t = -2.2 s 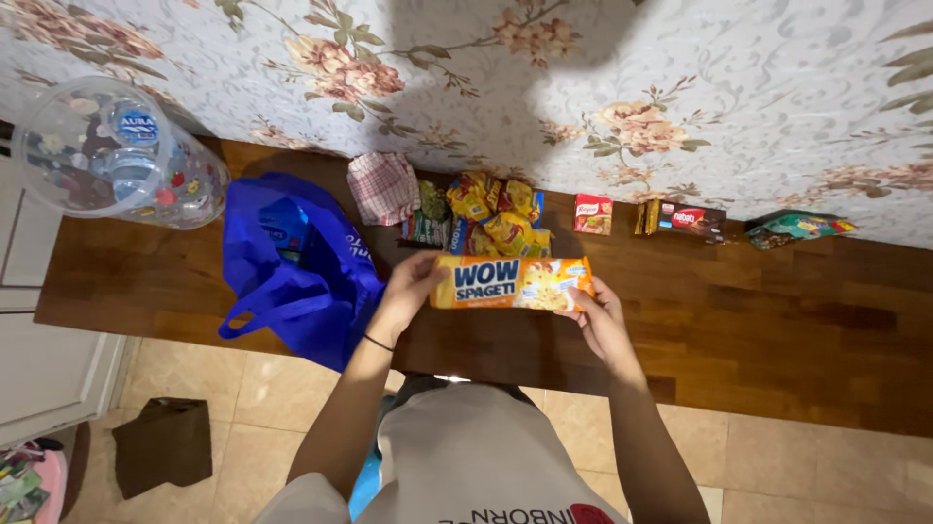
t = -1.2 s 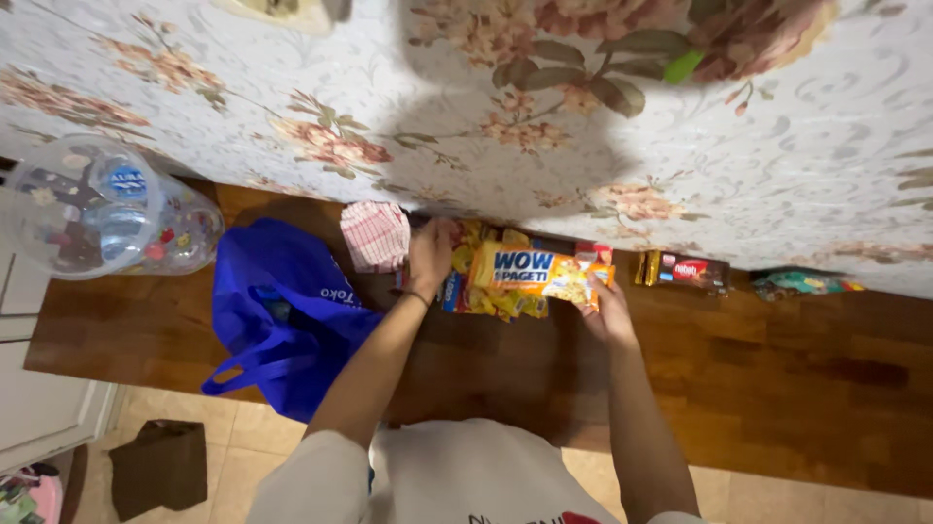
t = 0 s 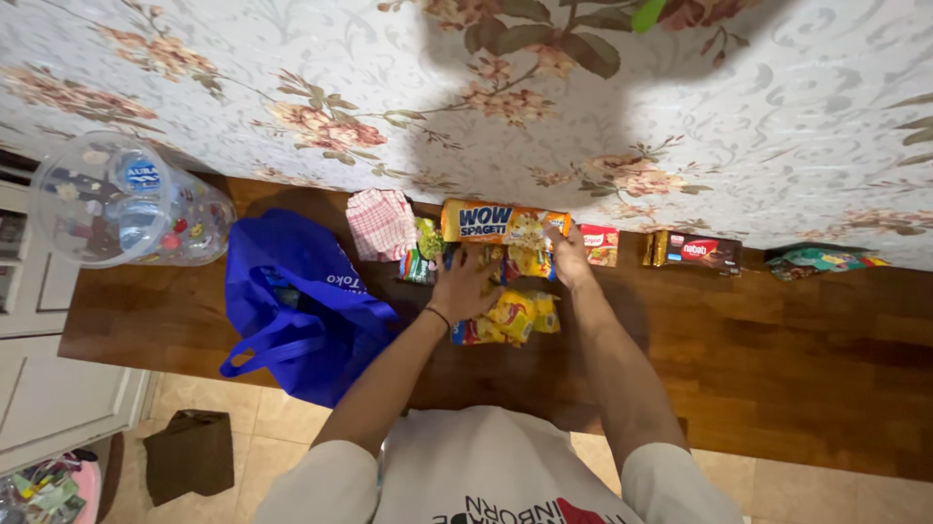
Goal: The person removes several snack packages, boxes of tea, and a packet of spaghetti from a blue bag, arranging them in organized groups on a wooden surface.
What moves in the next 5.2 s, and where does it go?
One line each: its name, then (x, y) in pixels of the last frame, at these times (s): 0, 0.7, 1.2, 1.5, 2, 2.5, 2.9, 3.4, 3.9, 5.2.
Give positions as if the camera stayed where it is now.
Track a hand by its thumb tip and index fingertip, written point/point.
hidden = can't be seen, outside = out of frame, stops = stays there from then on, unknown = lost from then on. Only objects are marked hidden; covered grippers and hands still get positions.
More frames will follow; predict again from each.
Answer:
orange WOW Spageti packet: (504, 224) (483, 236) stops
bunch of yellow snack packets: (504, 303) (495, 311) (490, 308) (490, 309) (439, 327) stops
blue shopping bag: (303, 303) (303, 303) (303, 303) (303, 303) (303, 303) (314, 312) (303, 313) (295, 336) (254, 339) (210, 362)
green tea box: hidden hidden hidden hidden hidden hidden hidden hidden (173, 372) (236, 364)
left hand: (502, 292)/(497, 259) (480, 319)/(458, 273) (467, 315)/(442, 278) (457, 336)/(436, 299) (360, 347)/(355, 331) (273, 353)/(250, 329) (266, 336)/(231, 313) (203, 372)/(203, 364) (131, 373)/(105, 331) (144, 395)/(116, 342)
right hand: (545, 224)/(544, 215) (532, 290)/(562, 262) (503, 327)/(532, 288) (507, 351)/(540, 307) (492, 348)/(515, 312) (336, 366)/(332, 351) (288, 378)/(280, 353) (310, 336)/(320, 306) (298, 336)/(292, 287) (288, 376)/(290, 355)

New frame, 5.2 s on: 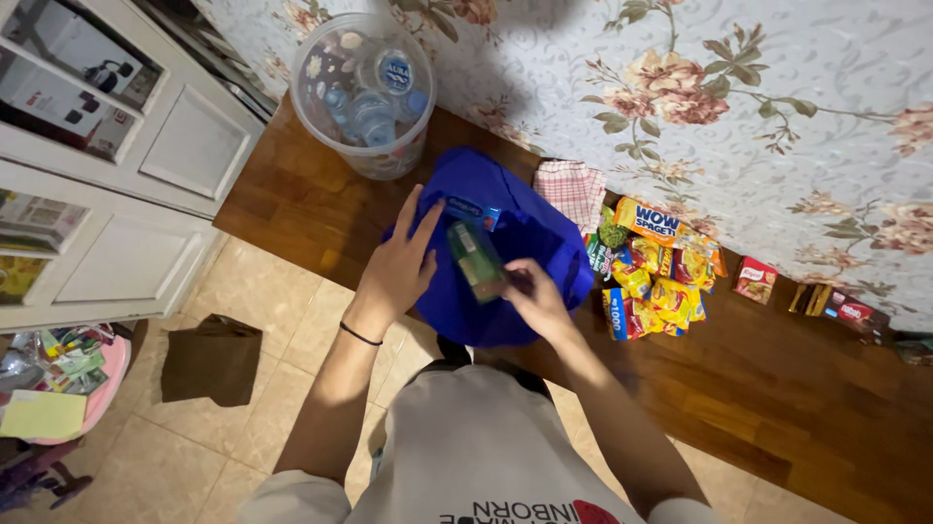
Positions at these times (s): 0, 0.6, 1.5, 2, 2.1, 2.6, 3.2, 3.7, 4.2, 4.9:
blue shopping bag: (493, 247) (488, 234) (488, 234) (488, 234) (488, 234) (488, 234) (488, 234) (488, 234) (488, 234) (455, 217)
green tea box: (477, 259) (522, 274) (558, 342) (619, 315) (630, 313) (701, 348) (678, 354) (685, 362) stops
left hand: (432, 258)/(439, 200) (473, 261)/(463, 221) (545, 337)/(551, 309) (609, 335)/(583, 268) (620, 334)/(592, 267) (653, 350)/(646, 327) (653, 384)/(643, 341) (642, 383)/(633, 335) (529, 251)/(514, 221) (457, 198)/(431, 148)
right hand: (503, 286)/(506, 268) (572, 276)/(535, 288) (597, 298)/(575, 307) (633, 342)/(639, 302) (634, 350)/(641, 312) (717, 358)/(724, 354) (690, 370)/(694, 358) (701, 359)/(731, 343) (602, 302)/(588, 291) (489, 196)/(504, 184)

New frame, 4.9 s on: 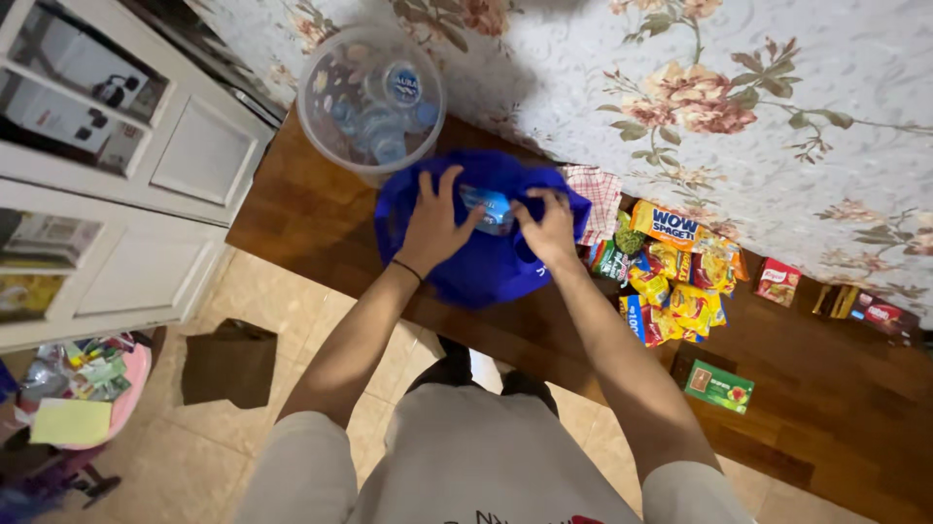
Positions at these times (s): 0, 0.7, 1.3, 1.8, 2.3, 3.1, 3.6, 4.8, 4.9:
blue shopping bag: (481, 229) (485, 229) (504, 239) (510, 211) (510, 204) (471, 222) stops
green tea box: (719, 387) (719, 387) (719, 387) (719, 387) (719, 387) (719, 387) (719, 387) (727, 407) (727, 410)
blue SariWangi tea box: (487, 208) (478, 216) (492, 238) (514, 226) (499, 256) (550, 332) (704, 389) outside outside
left hand: (482, 209)/(457, 159) (462, 204)/(456, 166) (447, 198)/(448, 182) (459, 217)/(450, 172) (440, 199)/(433, 163) (505, 293)/(516, 259) (602, 361)/(602, 324) (708, 425)/(743, 388) (707, 426)/(742, 390)
right hand: (513, 205)/(528, 193) (501, 221)/(506, 217) (528, 238)/(526, 242) (555, 226)/(540, 241) (549, 254)/(538, 255) (576, 287)/(551, 281) (702, 382)/(735, 359) (830, 472)/(825, 458) (838, 474)/(830, 460)

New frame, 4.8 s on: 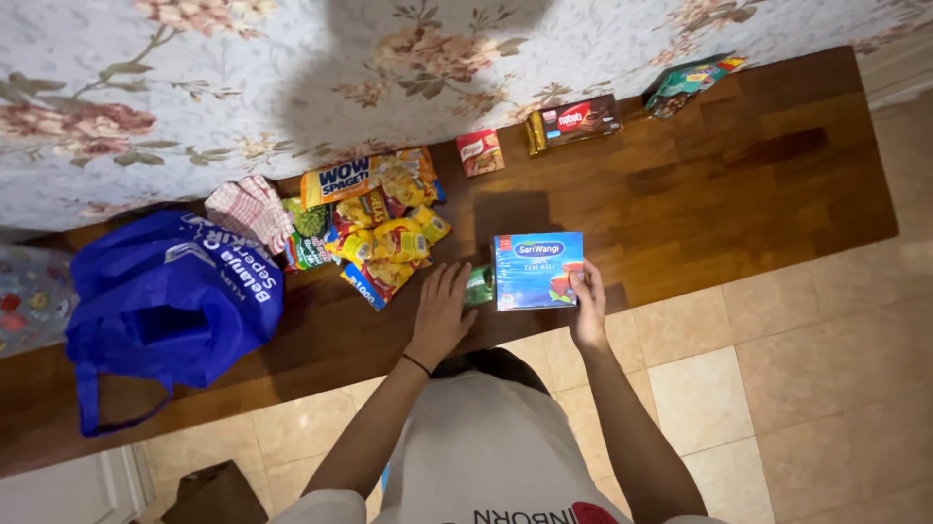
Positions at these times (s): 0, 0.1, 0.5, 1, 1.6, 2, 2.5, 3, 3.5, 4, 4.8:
green tea box: (475, 287) (480, 287) (528, 273) (654, 214) (753, 221) (747, 234) (824, 141) (857, 86) (818, 70) stops
blue SariWangi tea box: (538, 271) (548, 268) (634, 234) (872, 132) outside (931, 49) outside stops
left hand: (473, 312)/(466, 265) (475, 312)/(471, 266) (524, 296)/(521, 253) (643, 241)/(638, 200) (735, 253)/(731, 206) (717, 265)/(709, 221) (784, 183)/(777, 131) (824, 123)/(800, 87) (793, 116)/(770, 71) (788, 118)/(766, 74) (781, 104)/(762, 78)
right hand: (576, 275)/(572, 265) (582, 273)/(576, 265) (630, 251)/(622, 242) (763, 181)/(749, 172) (843, 102)/(815, 104) (818, 94)/(793, 99) (849, 88)/(835, 85) (873, 87)/(845, 93) (848, 85)/(841, 72) (835, 87)/(831, 71) (836, 84)/(829, 69)

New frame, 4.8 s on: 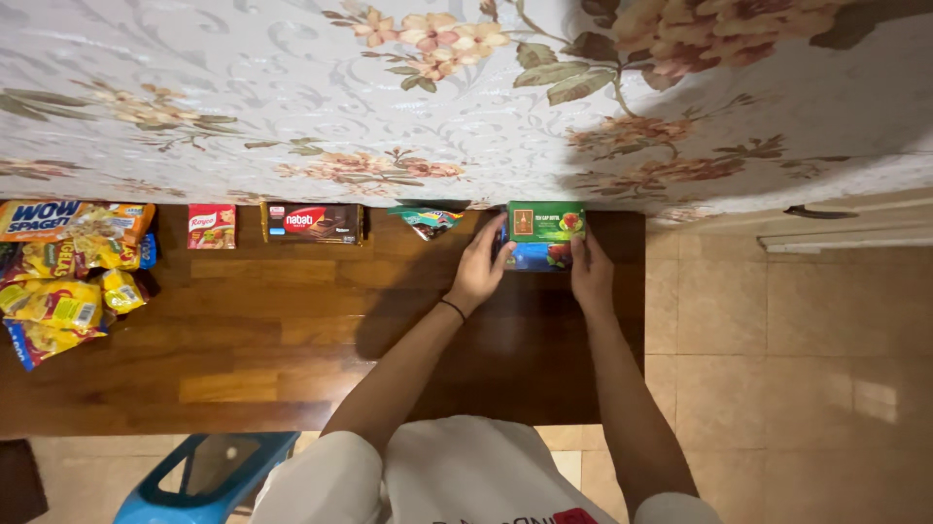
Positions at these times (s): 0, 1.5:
green tea box: (545, 223) (577, 204)
left hand: (513, 244)/(503, 214) (462, 342)/(460, 328)
right hand: (576, 237)/(582, 220) (457, 355)/(450, 339)

